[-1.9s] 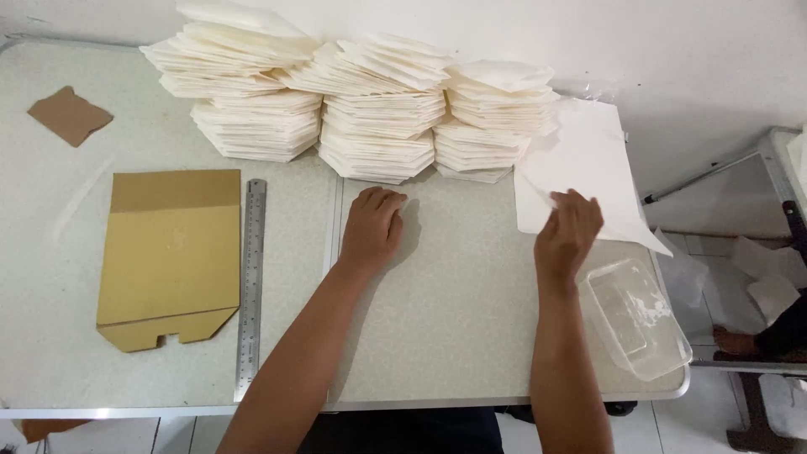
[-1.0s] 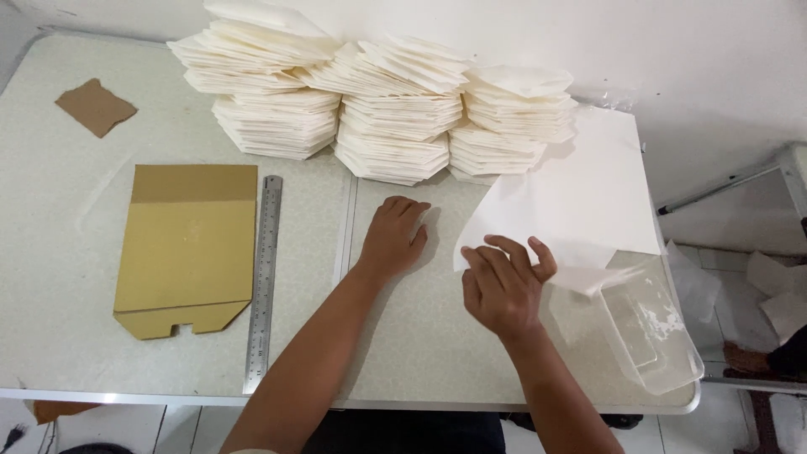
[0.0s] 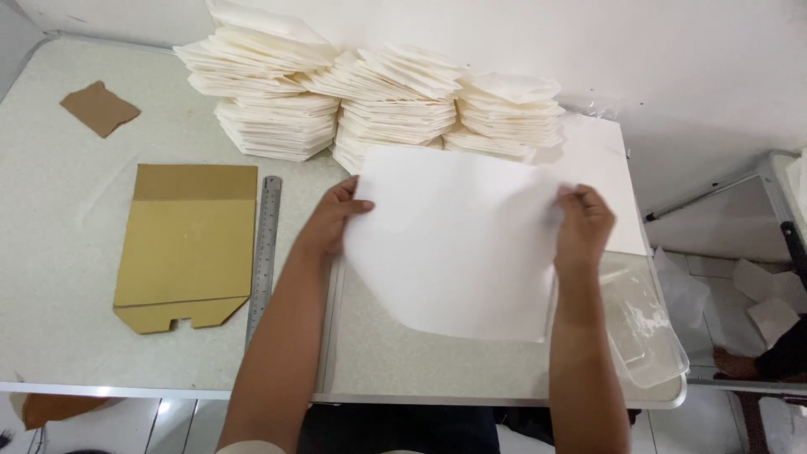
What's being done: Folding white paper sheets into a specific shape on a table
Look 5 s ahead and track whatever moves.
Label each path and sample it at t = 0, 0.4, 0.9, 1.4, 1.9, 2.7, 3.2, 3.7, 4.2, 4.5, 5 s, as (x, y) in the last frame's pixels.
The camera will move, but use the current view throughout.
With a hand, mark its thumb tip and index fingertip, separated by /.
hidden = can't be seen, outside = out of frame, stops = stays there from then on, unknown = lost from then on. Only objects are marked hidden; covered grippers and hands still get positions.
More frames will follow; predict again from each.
white paper sheet: (454, 242) (425, 262) (415, 258) (420, 259) (418, 262) (411, 274) (415, 279) (431, 276) stops
left hand: (377, 208)/(377, 182) (358, 216)/(360, 213) (346, 199)/(340, 198) (335, 211)/(332, 214) (332, 211)/(331, 213) (337, 253)/(323, 261) (368, 237)/(356, 249) (415, 257)/(413, 268) (405, 263)/(402, 274) (404, 263)/(402, 275) (405, 264)/(399, 265)
right hand: (563, 192)/(563, 194) (518, 216)/(522, 203) (504, 215)/(515, 194) (506, 216)/(510, 196) (508, 218)/(510, 198) (406, 293)/(417, 237) (404, 292)/(418, 236) (423, 272)/(429, 233) stops

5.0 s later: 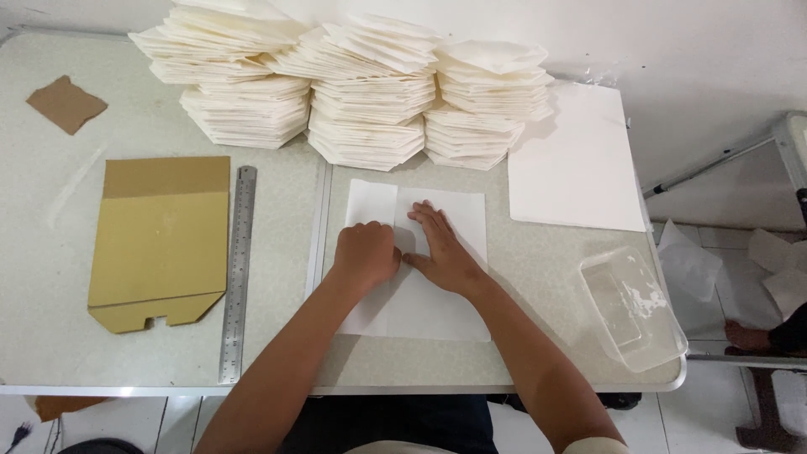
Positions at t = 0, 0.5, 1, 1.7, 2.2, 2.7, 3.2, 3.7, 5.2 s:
white paper sheet: (412, 264) (411, 262) (411, 260) (411, 259) (411, 258) (411, 258) (412, 256) (412, 257) (415, 247)
left hand: (386, 251)/(381, 253) (387, 249)/(384, 232) (371, 268)/(378, 224) (382, 264)/(374, 206) (380, 260)/(372, 200) (381, 254)/(367, 195) (383, 252)/(365, 194) (365, 303)/(361, 216) (396, 247)/(380, 206)
right hand: (403, 254)/(406, 217) (402, 254)/(393, 225) (405, 254)/(391, 225) (405, 253)/(396, 219) (401, 255)/(398, 222) (393, 269)/(394, 226) (387, 275)/(389, 229) (386, 276)/(389, 227) (432, 236)/(481, 198)

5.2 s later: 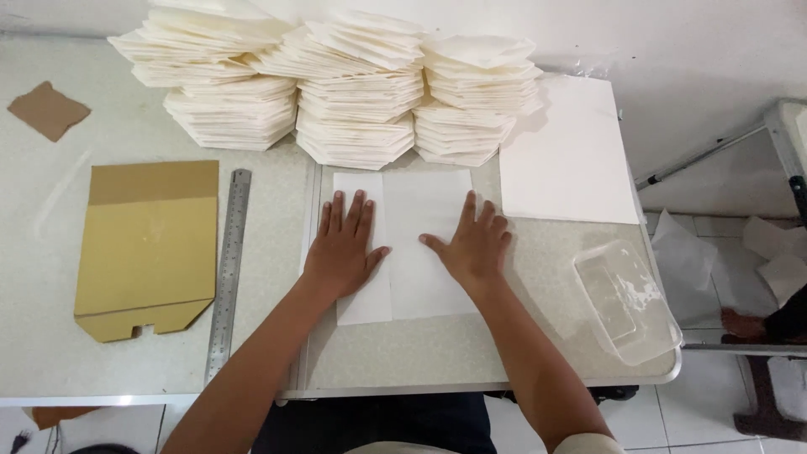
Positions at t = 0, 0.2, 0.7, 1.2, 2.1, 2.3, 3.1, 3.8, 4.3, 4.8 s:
white paper sheet: (407, 246) (407, 245) (410, 243) (404, 245) (405, 259) stops
left hand: (388, 247)/(371, 206) (389, 247)/(366, 204) (395, 257)/(365, 201) (370, 259)/(353, 192) (399, 272)/(391, 213) (395, 266)/(387, 210) (398, 269)/(386, 209) (398, 269)/(384, 209) (400, 271)/(384, 207) (399, 277)/(384, 207)
right hand: (424, 235)/(472, 195) (426, 235)/(476, 192) (443, 235)/(480, 205) (468, 230)/(475, 244) (399, 244)/(410, 258) (398, 247)/(410, 260) (396, 242)/(404, 259) (388, 242)/(398, 255) (405, 223)/(409, 198) (407, 218)/(410, 187)

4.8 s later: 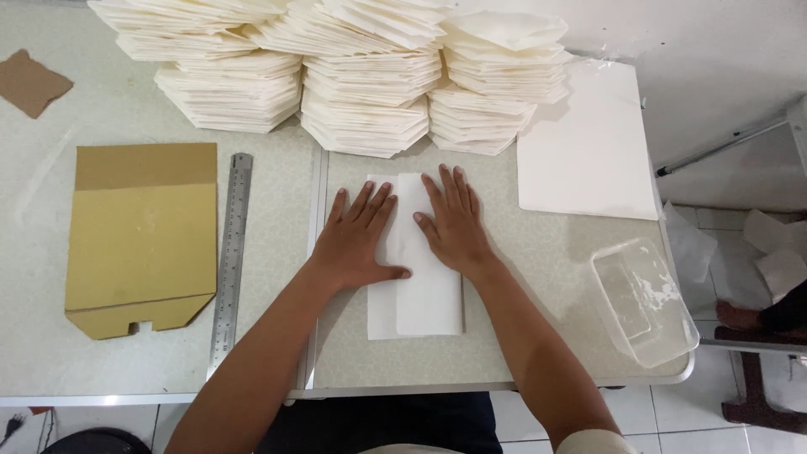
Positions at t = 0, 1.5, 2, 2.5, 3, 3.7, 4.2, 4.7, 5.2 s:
white paper sheet: (414, 256) (412, 256) (413, 256) (401, 245) stops
left hand: (412, 274)/(395, 199) (415, 271)/(403, 202) (416, 270)/(403, 202) (402, 259)/(389, 192) stops
right hand: (420, 211)/(423, 178) (415, 208)/(414, 179) (416, 208)/(417, 178) (437, 211)/(434, 183) (429, 230)/(428, 195) (422, 240)/(413, 204) (413, 249)/(404, 212) (422, 213)/(419, 177) (425, 161)/(424, 166)

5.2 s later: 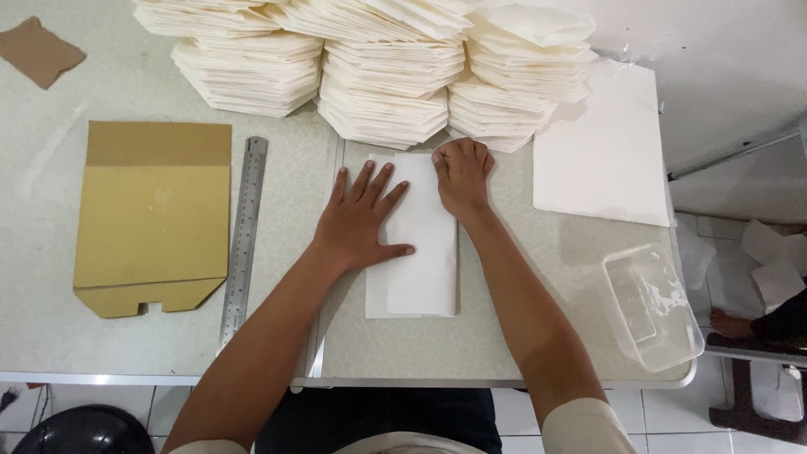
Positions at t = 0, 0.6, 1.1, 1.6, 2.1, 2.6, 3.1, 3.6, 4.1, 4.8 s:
right hand: (440, 154)/(438, 160) (435, 157)/(434, 160) (433, 159)/(433, 162) (431, 161)/(431, 155) (433, 245)/(470, 174) (432, 270)/(476, 200) (454, 168)/(489, 150) (460, 196)/(491, 169) (444, 186)/(491, 155) (425, 201)/(443, 167)

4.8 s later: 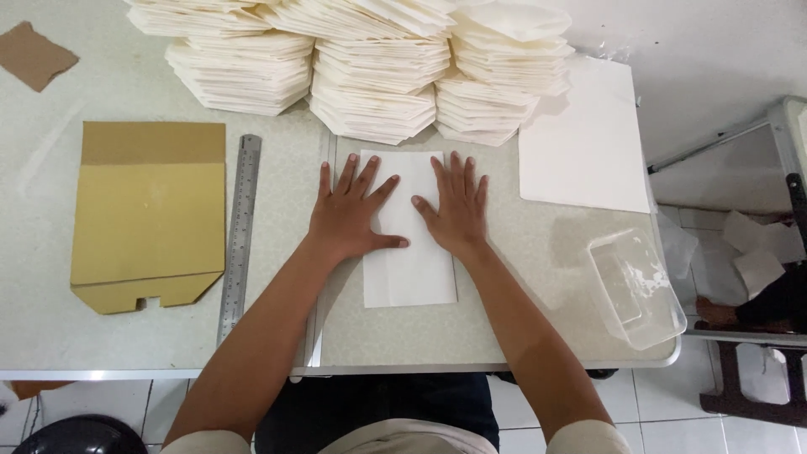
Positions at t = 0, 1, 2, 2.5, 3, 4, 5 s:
left hand: (409, 243)/(397, 178) (396, 224)/(378, 172) (393, 215)/(381, 174) (392, 215)/(381, 174) (393, 219)/(383, 175) (408, 254)/(410, 208) (419, 249)/(422, 235)
right hand: (416, 193)/(433, 160) (449, 214)/(435, 185) (388, 307)/(389, 278) (379, 304)/(378, 282) (415, 286)/(409, 275) (428, 266)/(425, 261) (426, 236)/(417, 222)

